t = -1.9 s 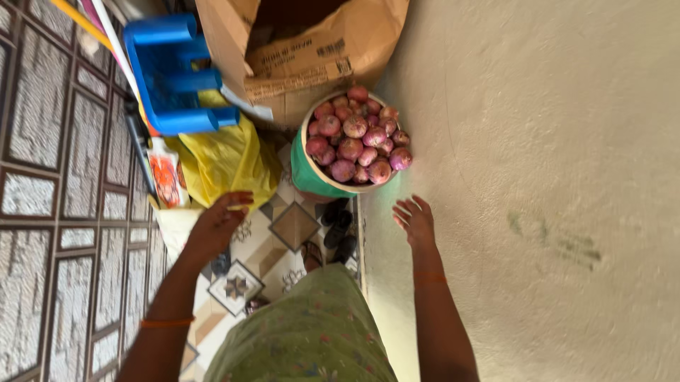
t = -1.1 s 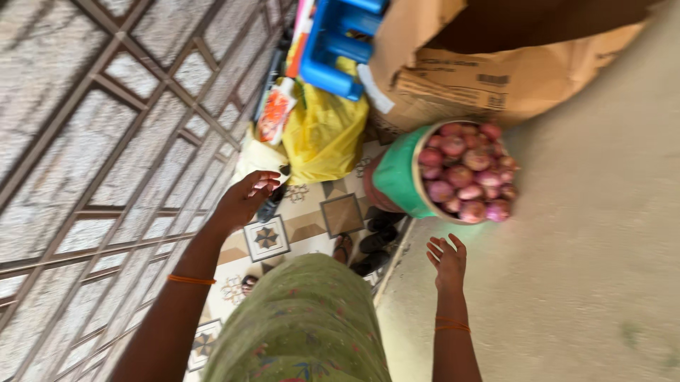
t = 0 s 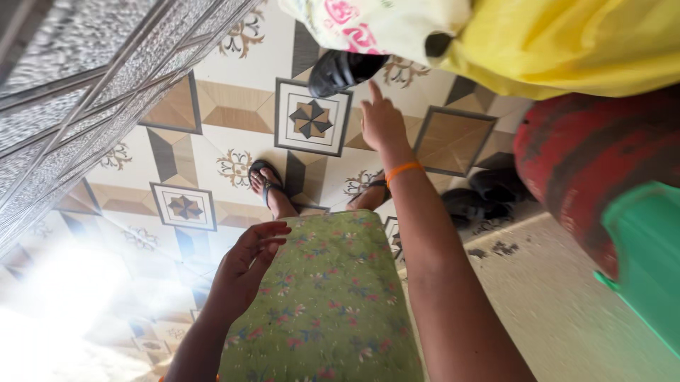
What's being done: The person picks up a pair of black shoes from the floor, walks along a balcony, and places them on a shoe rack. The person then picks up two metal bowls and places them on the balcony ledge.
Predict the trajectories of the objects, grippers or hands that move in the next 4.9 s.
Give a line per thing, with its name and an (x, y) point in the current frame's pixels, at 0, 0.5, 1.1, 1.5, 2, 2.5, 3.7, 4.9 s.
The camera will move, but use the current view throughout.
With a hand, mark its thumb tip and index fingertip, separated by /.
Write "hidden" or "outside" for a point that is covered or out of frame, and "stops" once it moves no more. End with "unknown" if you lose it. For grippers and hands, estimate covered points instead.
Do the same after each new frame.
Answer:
black strap shoe: (346, 70) (352, 124) outside hidden hidden hidden outside outside
left hand: (273, 247)/(281, 229) (272, 261)/(281, 242) outside/(216, 374) unknown
right hand: (363, 122)/(365, 107) (353, 152)/(354, 137) outside unknown

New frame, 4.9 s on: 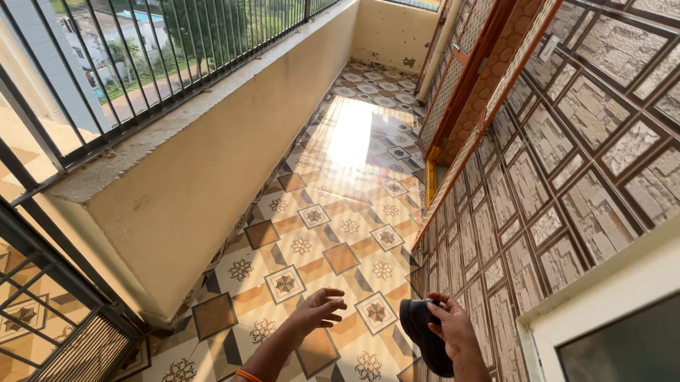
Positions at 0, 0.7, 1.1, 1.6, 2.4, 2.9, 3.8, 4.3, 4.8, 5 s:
black strap shoe: (427, 334) (315, 135) (312, 90) (299, 57) (320, 26) (331, 10) (354, 6) (361, 1) outside outside
left hand: (339, 300)/(341, 295) (318, 143)/(307, 118) (314, 95)/(306, 88) (301, 61)/(290, 56) (320, 27)/(316, 24) (332, 13)/(327, 8) (354, 7)/(351, 6) (362, 1)/(358, 0) outside outside
right hand: (430, 303)/(430, 297) (325, 127)/(321, 125) (346, 91)/(348, 89) (360, 46)/(359, 50) (364, 38)/(365, 44) (369, 12)/(364, 17) (383, 20)/(381, 25) outside outside outside

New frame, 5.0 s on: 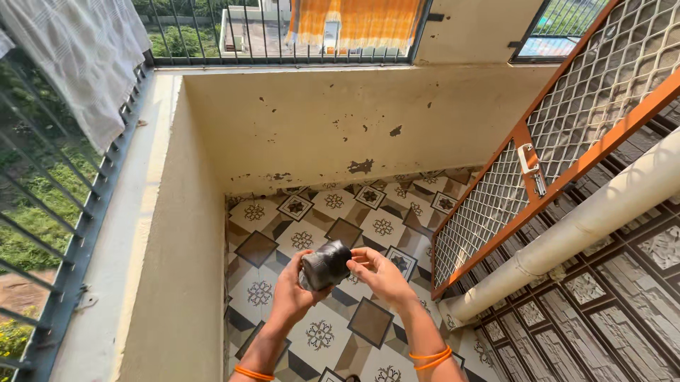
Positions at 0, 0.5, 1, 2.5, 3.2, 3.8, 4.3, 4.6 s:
black strap shoe: (325, 265) (367, 123) (379, 85) (537, 58) (634, 56) outside outside outside
left hand: (331, 289)/(314, 255) (351, 148)/(341, 129) (376, 100)/(373, 82) (533, 56)/(530, 58) (630, 59)/(627, 58) outside outside outside
right hand: (351, 265)/(350, 256) (359, 149)/(364, 144) (375, 92)/(380, 91) (558, 50)/(576, 40) (632, 54)/(638, 55) outside outside outside

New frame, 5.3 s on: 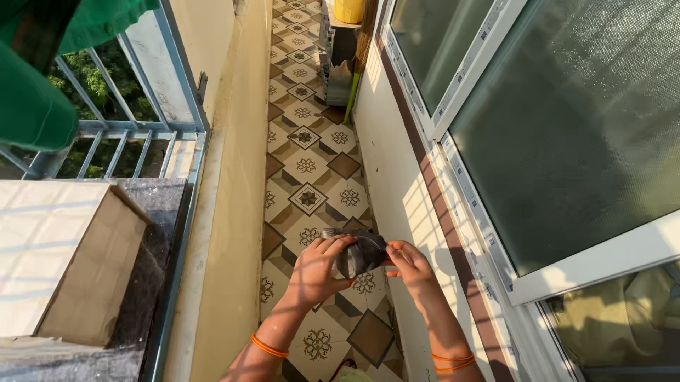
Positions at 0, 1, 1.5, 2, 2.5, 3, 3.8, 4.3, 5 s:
black strap shoe: (357, 253) (293, 55) (299, 8) outside outside outside (303, 25) (321, 34) outside
left hand: (350, 281)/(354, 239) (300, 67)/(285, 56) (302, 21)/(293, 12) outside outside outside (287, 13)/(285, 14) (289, 24)/(288, 24) outside
right hand: (389, 249)/(383, 251) (321, 42)/(332, 27) (342, 13)/(355, 6) outside outside outside (303, 38)/(304, 40) (316, 44)/(320, 43) (298, 7)/(296, 12)

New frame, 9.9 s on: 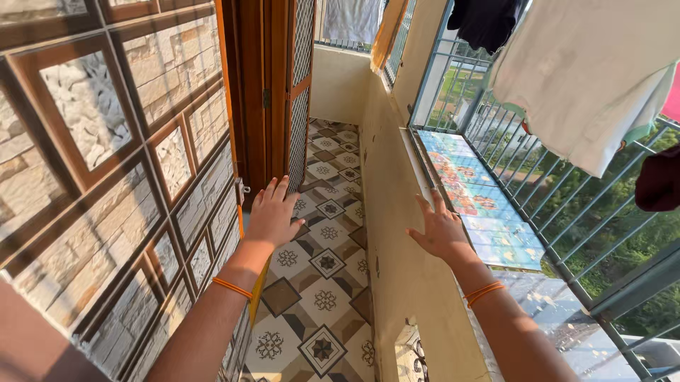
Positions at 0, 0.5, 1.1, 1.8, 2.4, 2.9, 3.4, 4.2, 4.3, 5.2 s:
left hand: (301, 221)/(295, 195) (346, 136)/(336, 129) (337, 80)/(325, 72) (357, 68)/(350, 64) (344, 52)/(339, 44) (338, 39)/(333, 35) (305, 24)/(299, 22) (240, 20)/(232, 16) (234, 18)/(226, 17) (152, 1)/(142, 0)
right hand: (408, 233)/(420, 194) (437, 149)/(458, 133) (386, 94)/(392, 84) (379, 57)/(384, 51) (361, 47)/(362, 39) (362, 33)/(367, 29) (329, 26)/(329, 22) (261, 13)/(257, 4) (253, 10)/(249, 2) outside

